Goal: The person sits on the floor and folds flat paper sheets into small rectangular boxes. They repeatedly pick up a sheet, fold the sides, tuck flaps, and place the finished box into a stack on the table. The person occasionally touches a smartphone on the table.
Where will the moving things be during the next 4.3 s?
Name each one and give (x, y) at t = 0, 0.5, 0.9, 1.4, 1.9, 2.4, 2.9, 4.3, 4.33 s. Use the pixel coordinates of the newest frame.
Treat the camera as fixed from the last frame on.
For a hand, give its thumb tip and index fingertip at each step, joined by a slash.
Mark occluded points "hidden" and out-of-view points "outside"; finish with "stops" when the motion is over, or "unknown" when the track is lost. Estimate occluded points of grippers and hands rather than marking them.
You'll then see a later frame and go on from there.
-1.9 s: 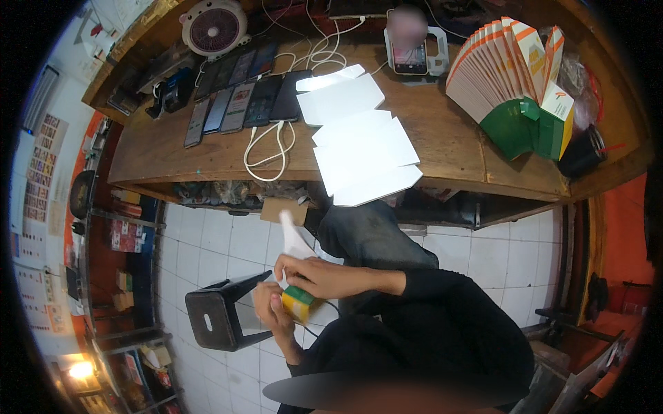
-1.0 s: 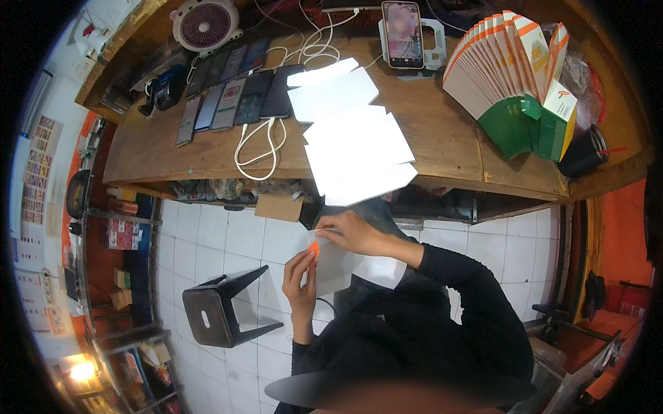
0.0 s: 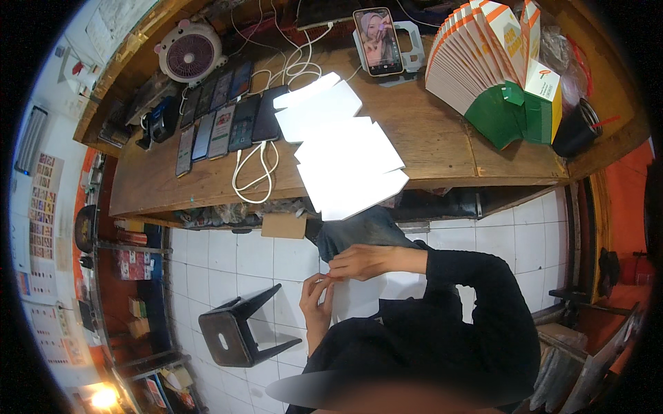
green, yellow and orange paper box: (363, 292) (365, 293) (358, 288) (355, 251) (374, 248) (383, 259) (380, 276) (378, 264) (387, 261)
left hand: (331, 285)/(330, 279) (331, 284)/(324, 282) (317, 276)/(315, 274) (315, 270)/(314, 264) (341, 274)/(344, 267) (349, 272)/(347, 268) (364, 289)/(359, 284) (371, 244)/(367, 213) (377, 242)/(378, 212)
right hand: (338, 279)/(336, 275) (332, 281)/(332, 277) (336, 288)/(323, 277) (354, 288)/(349, 280) (375, 273)/(373, 265) (366, 283)/(363, 275) (378, 298)/(373, 292) (387, 231)/(364, 213) (405, 233)/(373, 201)

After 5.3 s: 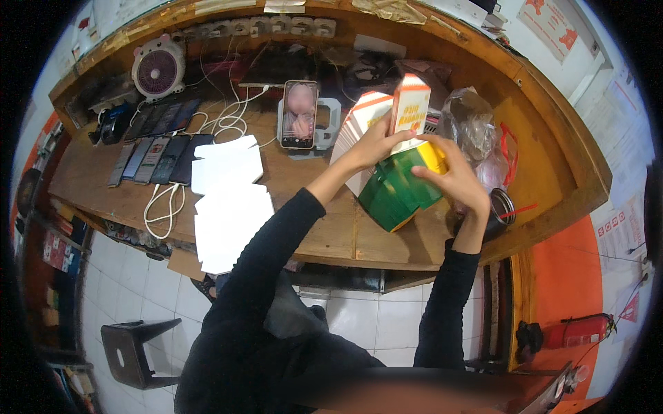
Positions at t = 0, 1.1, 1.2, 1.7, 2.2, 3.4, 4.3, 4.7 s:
green, yellow and orange paper box: (411, 153) (391, 180) (390, 178) (409, 166) (428, 150) (442, 174) stops
printed paper box sheet with white inside: (231, 203) (231, 203) (231, 203) (226, 210) (234, 206) (120, 309) (158, 337) (177, 321)
left hand: (414, 137)/(410, 110) (385, 152)/(388, 134) (382, 152)/(381, 128) (272, 266)/(276, 236) (269, 222)/(273, 220) (144, 302)/(135, 294) (135, 321)/(130, 311) (140, 310)/(145, 289)
right hand: (409, 171)/(419, 134) (392, 144)/(400, 136) (392, 141)/(398, 135) (418, 135)/(415, 128) (442, 156)/(458, 141) (152, 315)/(142, 311) (162, 309)/(153, 299) (164, 287)/(160, 265)

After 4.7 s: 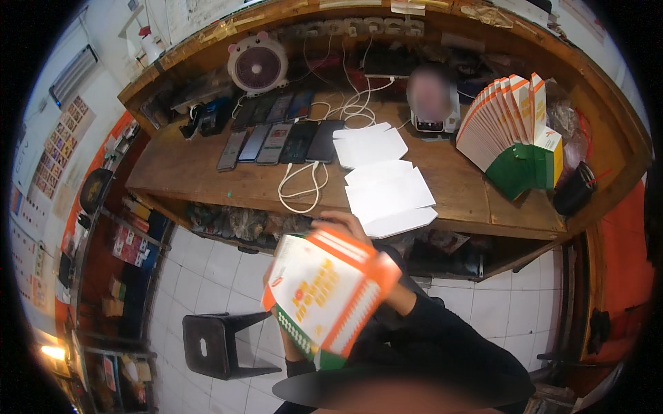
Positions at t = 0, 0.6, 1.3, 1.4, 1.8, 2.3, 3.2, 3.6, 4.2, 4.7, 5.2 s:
printed paper box sheet with white inside: (326, 292) (341, 254) (376, 297) (379, 297) (388, 296) (369, 308) (361, 308) (362, 309) (314, 291) (305, 306) (300, 294)
left hand: (273, 286)/(282, 264) (301, 308)/(300, 286) (360, 308)/(361, 301) (367, 308)/(367, 303) (381, 306)/(381, 303) (368, 316)/(366, 312) (358, 314)/(338, 291) (362, 315)/(352, 304) (303, 306)/(299, 285) (325, 308)/(306, 289) (320, 312)/(289, 295)
right hand: (321, 254)/(319, 231) (316, 311)/(306, 293) (380, 302)/(374, 292) (383, 308)/(379, 298) (396, 308)/(389, 300) (392, 296)/(387, 277) (362, 290)/(362, 280) (352, 309)/(354, 306) (338, 312)/(335, 295) (342, 304)/(331, 293) (336, 311)/(323, 305)

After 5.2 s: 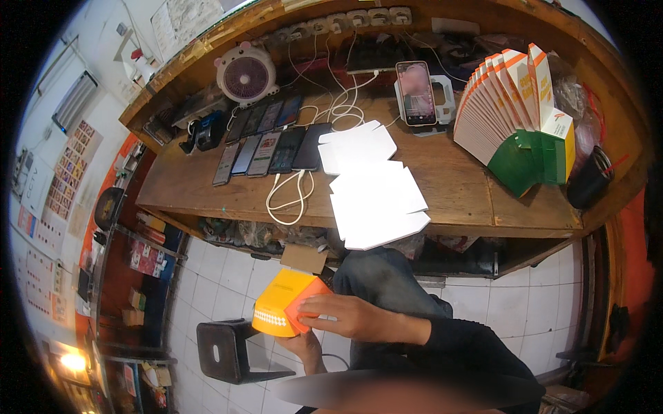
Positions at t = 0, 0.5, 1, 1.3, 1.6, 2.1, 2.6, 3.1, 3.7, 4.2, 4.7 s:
printed paper box sheet with white inside: (292, 306) (302, 328) (338, 324) (340, 323) (343, 320) (330, 305) (320, 298) (316, 307) (309, 294) (316, 305) (307, 303)
left hand: (305, 326)/(279, 307) (303, 326)/(281, 321) (321, 292)/(323, 292) (328, 300)/(329, 295) (333, 301)/(330, 293) (330, 307)/(317, 296) (327, 308)/(311, 289) (318, 314)/(308, 304) (320, 318)/(313, 291) (341, 307)/(311, 290) (302, 307)/(283, 298)
right hand: (319, 327)/(303, 321) (317, 321)/(310, 315) (331, 311)/(330, 303) (345, 301)/(345, 297) (344, 292)/(344, 291) (339, 305)/(337, 297) (337, 311)/(329, 300) (337, 315)/(333, 304) (332, 322)/(335, 310) (341, 312)/(334, 303) (348, 288)/(329, 282)

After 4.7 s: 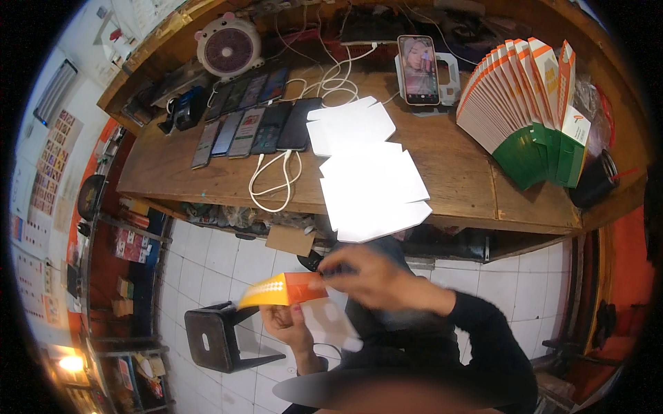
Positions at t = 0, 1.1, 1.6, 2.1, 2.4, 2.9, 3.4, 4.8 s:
printed paper box sheet with white inside: (296, 300) (291, 309) (311, 297) (319, 299) (323, 300) (341, 320) (370, 308) (389, 306)
left hand: (291, 303)/(270, 293) (229, 332)/(243, 333) (294, 319)/(289, 322) (294, 317)/(297, 325) (297, 322)/(301, 328) (303, 295)/(288, 285) (334, 286)/(327, 280) (354, 298)/(358, 282)
right hand: (342, 285)/(321, 280) (299, 319)/(282, 302) (311, 318)/(309, 309) (316, 329)/(311, 318) (317, 331)/(311, 322) (330, 308)/(330, 298) (348, 291)/(342, 276) (435, 119)/(435, 92)

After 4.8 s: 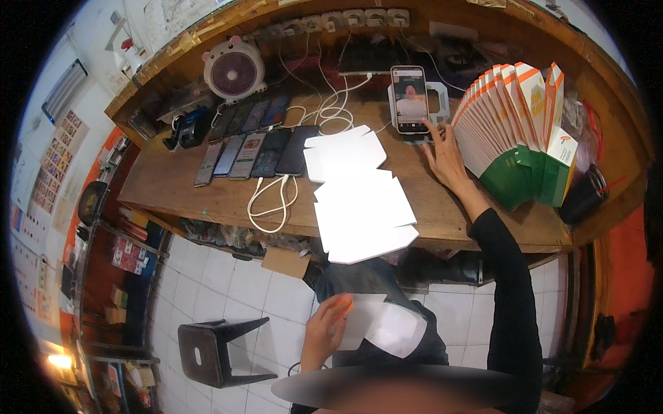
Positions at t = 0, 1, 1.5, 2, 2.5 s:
printed paper box sheet with white inside: (378, 325) (391, 320) (399, 322) (395, 310) (371, 311)
left hand: (344, 316)/(348, 301) (363, 315)/(373, 297) (369, 311)/(385, 299) (362, 299)/(371, 284) (320, 294)/(328, 287)
right hand: (425, 146)/(426, 120) (411, 116)/(426, 90) (417, 119)/(433, 99) (410, 125)/(409, 108) (418, 122)/(423, 103)

